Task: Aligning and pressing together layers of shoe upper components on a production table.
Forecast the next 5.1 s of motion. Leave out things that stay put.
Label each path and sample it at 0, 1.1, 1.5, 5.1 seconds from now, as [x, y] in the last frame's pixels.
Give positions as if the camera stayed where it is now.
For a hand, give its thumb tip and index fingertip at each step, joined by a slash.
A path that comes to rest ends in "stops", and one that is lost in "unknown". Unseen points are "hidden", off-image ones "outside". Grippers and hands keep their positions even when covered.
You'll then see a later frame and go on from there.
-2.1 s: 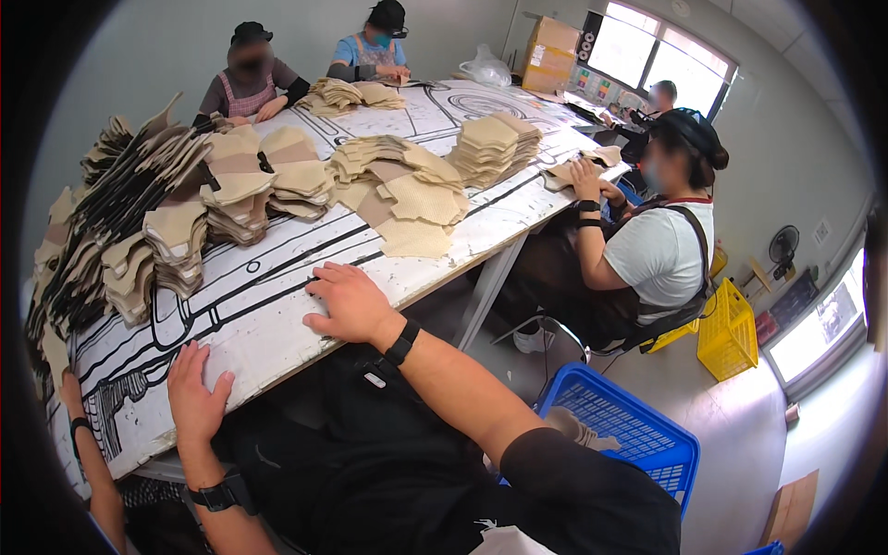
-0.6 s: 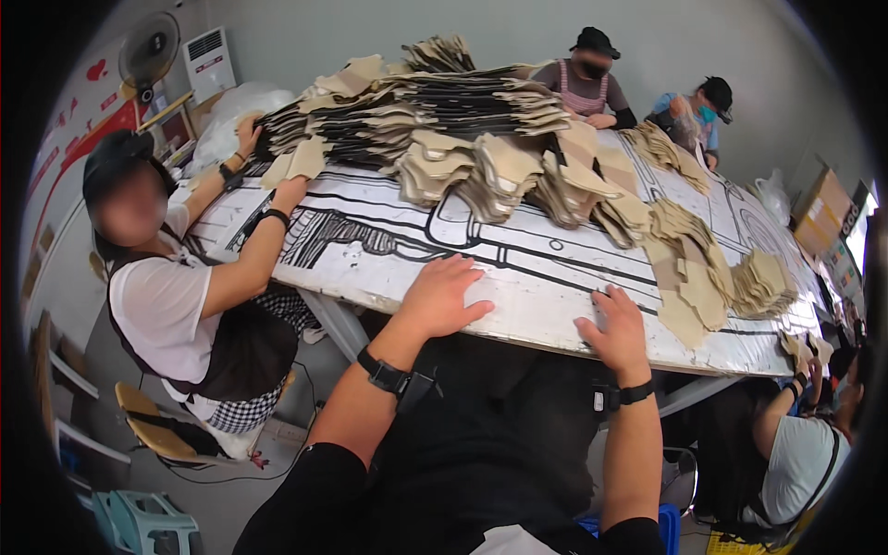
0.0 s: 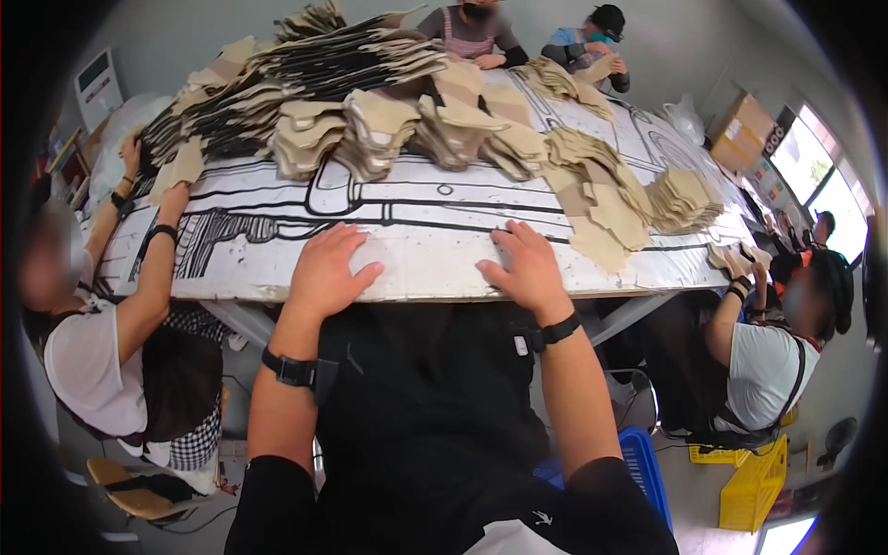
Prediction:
left hand: [375, 276]/[361, 244] [369, 286]/[360, 246] [143, 181]/[143, 177] unknown
right hand: [482, 274]/[498, 242] [477, 277]/[491, 244] [460, 258]/[474, 225] [490, 273]/[505, 244]

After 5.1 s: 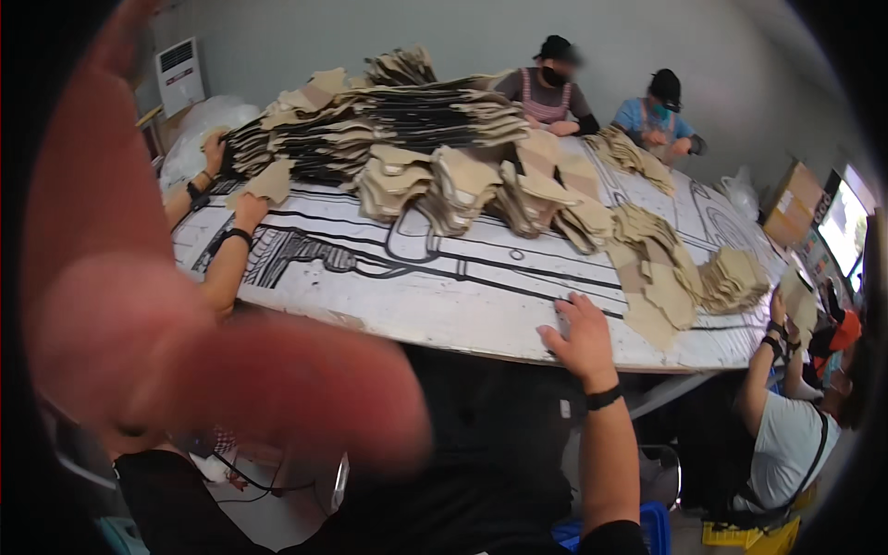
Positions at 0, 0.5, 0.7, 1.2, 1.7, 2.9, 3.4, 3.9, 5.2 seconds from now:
left hand: [329, 245]/outside [429, 315]/[420, 275] [434, 312]/[421, 277] [437, 311]/[424, 283] [446, 311]/[431, 281] [432, 312]/[418, 282] [431, 313]/[419, 281] [434, 314]/[424, 283] [436, 333]/[422, 300]

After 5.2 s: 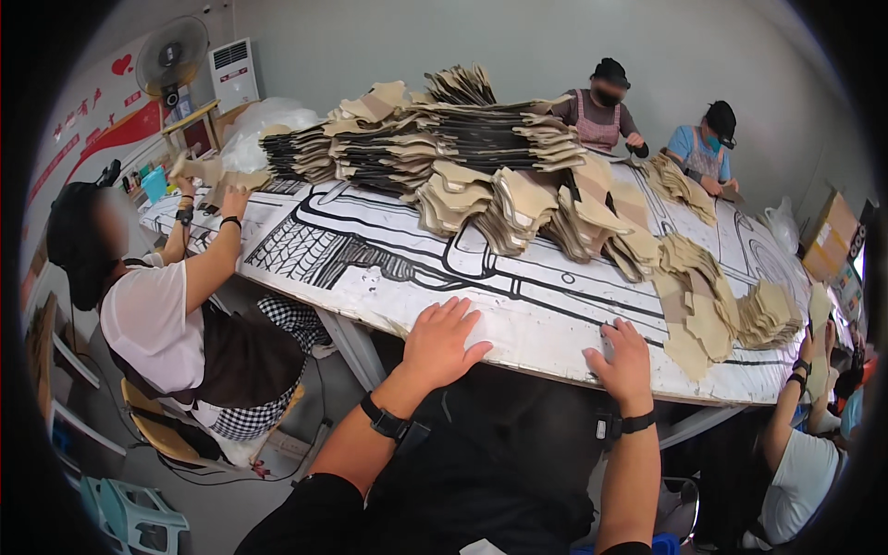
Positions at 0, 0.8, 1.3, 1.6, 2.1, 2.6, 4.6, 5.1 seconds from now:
left hand: [486, 347]/[475, 315] [475, 366]/[471, 331] stops

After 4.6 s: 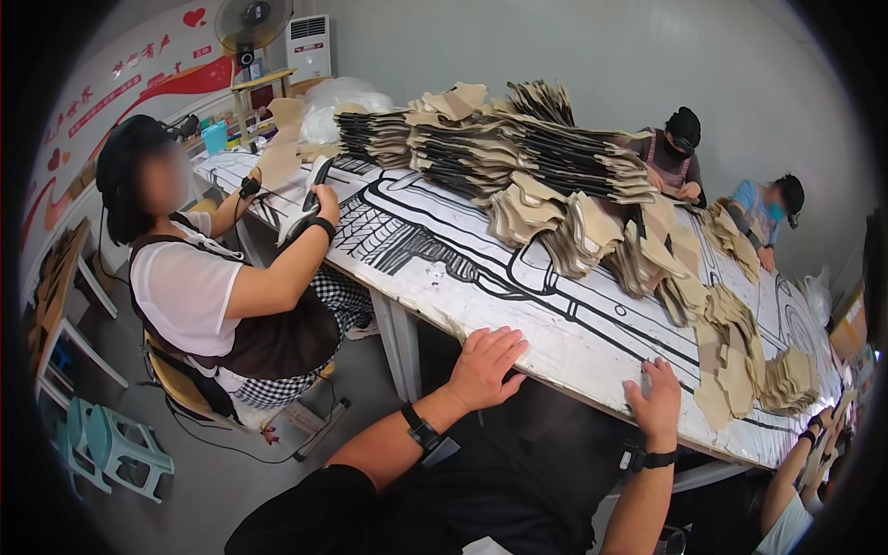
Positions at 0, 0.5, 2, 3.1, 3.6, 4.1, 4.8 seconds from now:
right hand: [628, 387]/[647, 366] [629, 386]/[647, 366] [601, 432]/[631, 407] [659, 376]/[666, 371] [658, 360]/[663, 364] [666, 361]/[671, 360] [669, 365]/[671, 364]

